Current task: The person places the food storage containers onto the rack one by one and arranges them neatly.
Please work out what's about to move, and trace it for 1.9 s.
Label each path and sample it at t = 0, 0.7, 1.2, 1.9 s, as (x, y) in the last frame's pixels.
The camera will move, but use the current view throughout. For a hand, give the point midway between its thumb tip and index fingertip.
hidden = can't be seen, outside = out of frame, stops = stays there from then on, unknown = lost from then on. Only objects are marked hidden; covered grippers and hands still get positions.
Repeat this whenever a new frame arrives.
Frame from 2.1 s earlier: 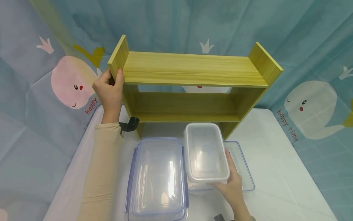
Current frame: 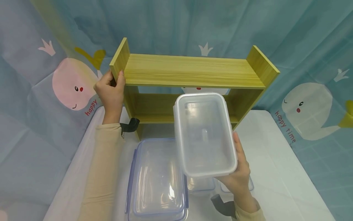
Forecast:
clear container with white lid: (205, 134) (204, 116) (199, 98) (184, 70)
right hand: (220, 153) (217, 138) (213, 120) (199, 77)

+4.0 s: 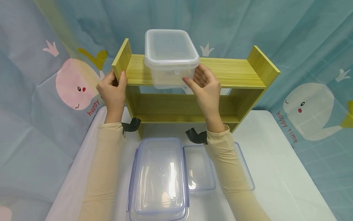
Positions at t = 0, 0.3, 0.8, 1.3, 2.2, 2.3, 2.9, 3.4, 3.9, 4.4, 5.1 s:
clear container with white lid: (172, 58) (169, 57) (161, 56) (157, 55) stops
right hand: (186, 69) (182, 69) (175, 69) (171, 68) (169, 67) (171, 67) (181, 79) (199, 96) (222, 119) (234, 136) (242, 153)

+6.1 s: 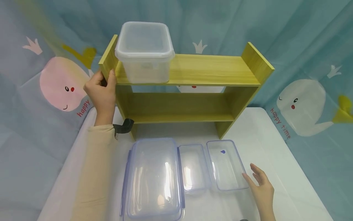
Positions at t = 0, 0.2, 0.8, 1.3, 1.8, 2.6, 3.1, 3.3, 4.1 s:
blue-rimmed container with blue vent: (227, 165) (227, 165) (227, 165) (227, 167) (228, 167) (228, 160) (229, 157) (229, 154) (232, 150)
right hand: (246, 170) (243, 172) (239, 175) (238, 181) (237, 181) (237, 176) (239, 173) (240, 171) (243, 168)

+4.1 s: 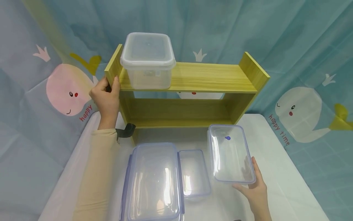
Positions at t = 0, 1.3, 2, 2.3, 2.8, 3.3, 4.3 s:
blue-rimmed container with blue vent: (231, 154) (223, 143) (222, 138) (224, 135) (225, 132) (229, 128) (236, 118)
right hand: (242, 172) (232, 165) (232, 162) (234, 161) (236, 157) (238, 157) (247, 148)

